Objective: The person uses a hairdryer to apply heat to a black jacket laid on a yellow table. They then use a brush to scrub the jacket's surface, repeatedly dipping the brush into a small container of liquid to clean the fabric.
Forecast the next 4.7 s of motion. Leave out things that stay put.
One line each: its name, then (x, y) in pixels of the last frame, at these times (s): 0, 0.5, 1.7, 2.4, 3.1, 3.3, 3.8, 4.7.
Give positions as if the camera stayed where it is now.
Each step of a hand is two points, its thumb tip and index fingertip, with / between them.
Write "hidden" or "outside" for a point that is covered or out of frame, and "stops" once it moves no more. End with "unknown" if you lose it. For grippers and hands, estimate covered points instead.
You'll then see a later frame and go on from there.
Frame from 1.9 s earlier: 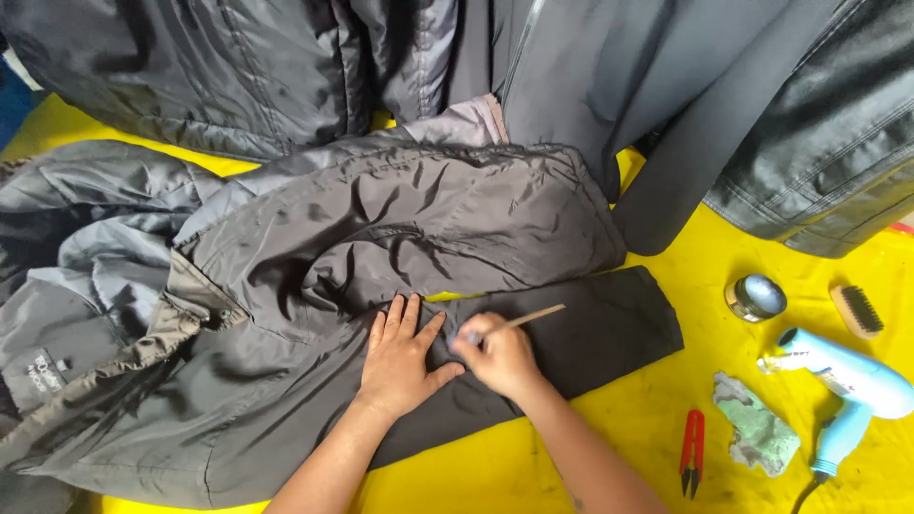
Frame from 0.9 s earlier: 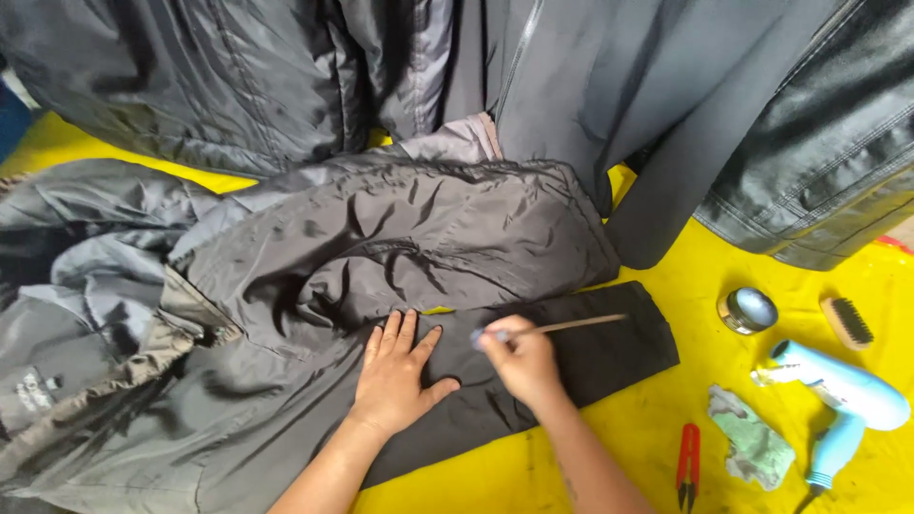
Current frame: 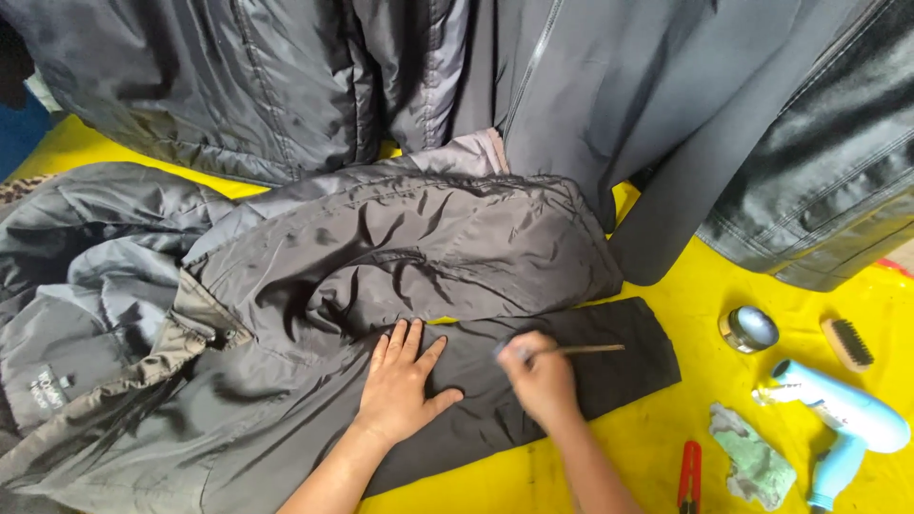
thin wooden brush with blue cloth tip: (554, 351) (549, 359) (528, 364) (555, 329) (507, 384) (555, 333) (546, 337) (556, 386)
right hand: (504, 353)/(511, 349) (501, 361)/(507, 359) (478, 371)/(484, 367) (506, 330)/(513, 325) (469, 379)/(475, 372) (512, 334)/(521, 329) (504, 340)/(511, 336) (512, 377)/(526, 371)

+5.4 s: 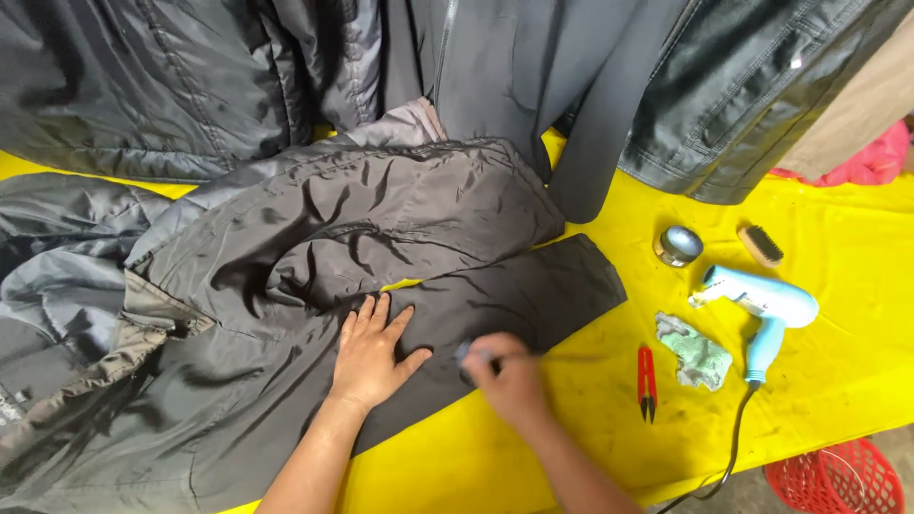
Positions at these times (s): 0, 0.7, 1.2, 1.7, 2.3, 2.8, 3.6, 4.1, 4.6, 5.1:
thin wooden brush with blue cloth tip: (494, 363) (534, 318) (542, 319) (547, 312) (517, 341) (504, 336) (542, 314) (546, 310) (533, 293) (538, 299)
right hand: (473, 359)/(474, 353) (493, 321)/(498, 317) (497, 320)/(503, 317) (504, 317)/(512, 314) (473, 346)/(475, 341) (480, 336)/(480, 334) (502, 313)/(509, 309) (508, 314)/(515, 309) (497, 303)/(501, 301) (499, 306)/(499, 300)

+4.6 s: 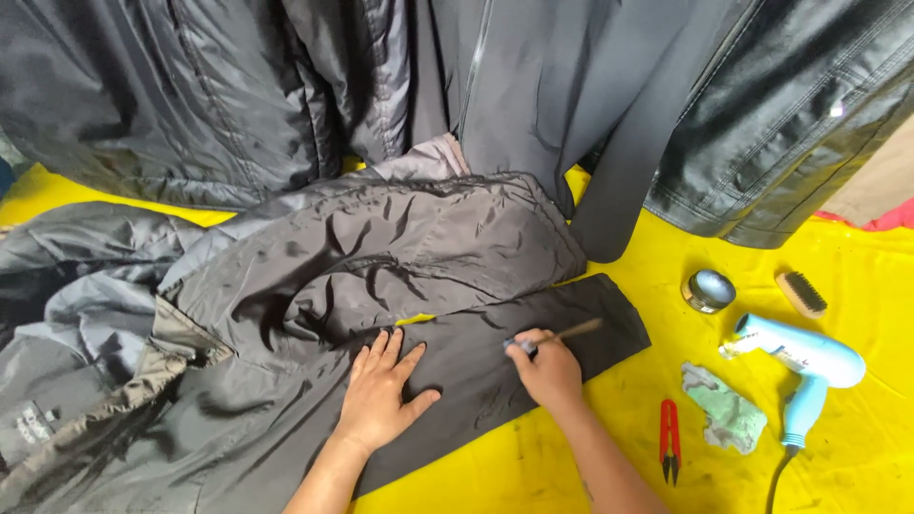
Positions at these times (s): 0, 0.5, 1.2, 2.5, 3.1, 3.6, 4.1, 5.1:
thin wooden brush with blue cloth tip: (548, 338) (554, 345) (802, 250) (780, 245) (543, 283) (522, 314) (487, 328) (464, 311)
right hand: (511, 347)/(516, 344) (512, 350)/(513, 343) (741, 244)/(749, 240) (704, 252)/(721, 254) (509, 309)/(505, 290) (491, 323)/(494, 314) (450, 346)/(452, 337) (431, 337)/(432, 327)

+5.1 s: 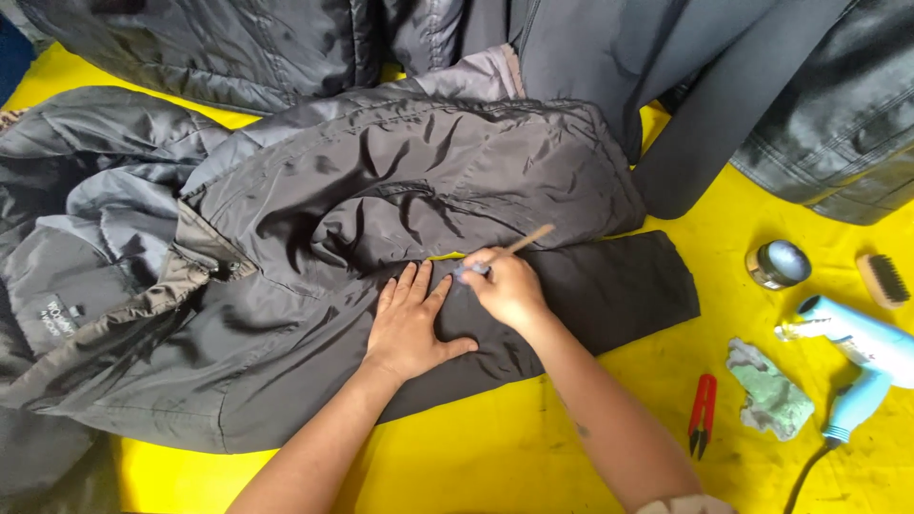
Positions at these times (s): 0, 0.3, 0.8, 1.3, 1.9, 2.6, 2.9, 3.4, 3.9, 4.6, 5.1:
thin wooden brush with blue cloth tip: (503, 253) (468, 284) (477, 313) (478, 312) (503, 310) (547, 271) (551, 350) (520, 339) (568, 311) (517, 337) (503, 354)
left hand: (477, 346)/(447, 281) (476, 347)/(445, 279) (475, 347)/(445, 276) (476, 347)/(446, 278) (479, 349)/(445, 278) (478, 348)/(446, 280) (477, 342)/(448, 280) (473, 340)/(451, 283) (474, 340)/(450, 285) (463, 328)/(451, 284) (459, 323)/(451, 284)
right hand: (463, 276)/(465, 266) (454, 291)/(453, 284) (462, 320)/(465, 306) (461, 321)/(464, 310) (472, 321)/(477, 310) (511, 279)/(517, 272) (501, 340)/(503, 331) (485, 344)/(492, 335) (507, 316)/(510, 317) (484, 343)/(489, 336) (470, 360)/(477, 351)

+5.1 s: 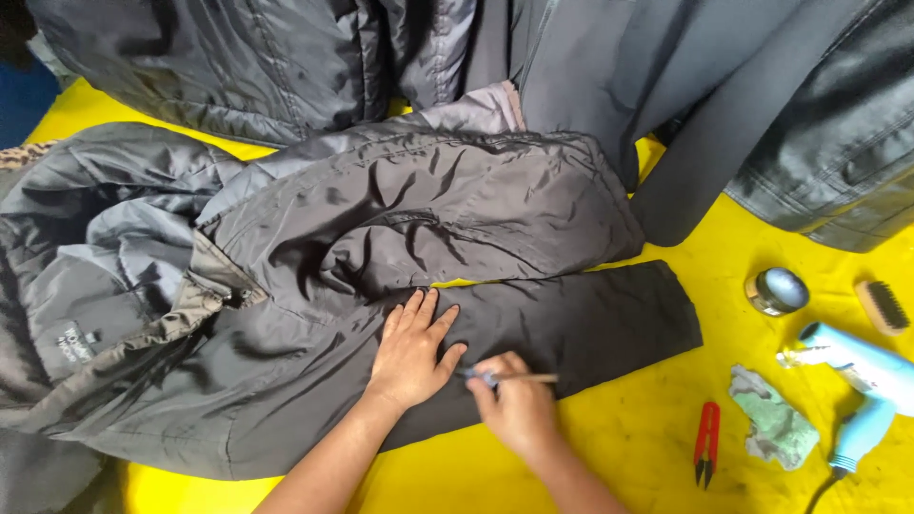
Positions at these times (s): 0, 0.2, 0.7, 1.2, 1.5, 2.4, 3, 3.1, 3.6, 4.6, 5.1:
thin wooden brush with blue cloth tip: (506, 377) (560, 326) (575, 324) (572, 329) (515, 385) (845, 269) (824, 264) (830, 261) (710, 286) (598, 337) (599, 337)
left hand: (462, 346)/(454, 308) (464, 347)/(454, 308) (464, 349)/(453, 310) (463, 348)/(452, 309) (464, 349)/(453, 309) (469, 348)/(458, 308) (470, 349)/(458, 308) (470, 348)/(457, 307) (471, 352)/(458, 311) (551, 367)/(548, 334) (456, 380)/(431, 323)
right hand: (473, 383)/(480, 374) (522, 332)/(528, 326) (530, 325)/(541, 319) (532, 332)/(546, 327) (495, 382)/(503, 371) (796, 288)/(804, 277) (793, 292)/(783, 275) (796, 291)/(785, 273) (685, 297)/(697, 290) (568, 334)/(567, 321) (538, 334)/(541, 329)

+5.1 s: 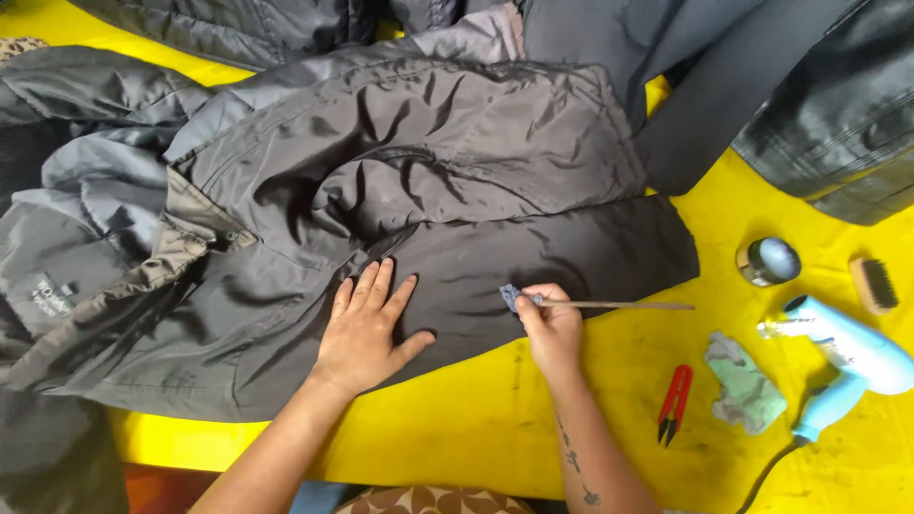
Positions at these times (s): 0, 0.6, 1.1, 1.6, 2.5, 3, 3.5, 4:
thin wooden brush with blue cloth tip: (583, 304) (527, 351) (486, 339) (565, 288) (527, 321) (493, 328) (449, 338) (436, 345)
left hand: (434, 340)/(411, 281) (428, 360)/(405, 284) (424, 349)/(407, 287) (426, 358)/(405, 287) (427, 357)/(407, 288) (428, 356)/(408, 288) (412, 330)/(409, 288) (408, 328)/(410, 289)
right hand: (521, 297)/(524, 292) (469, 342)/(475, 332) (458, 341)/(464, 328) (513, 293)/(528, 286) (476, 320)/(490, 312) (464, 329)/(474, 321) (430, 340)/(437, 332) (425, 344)/(426, 339)

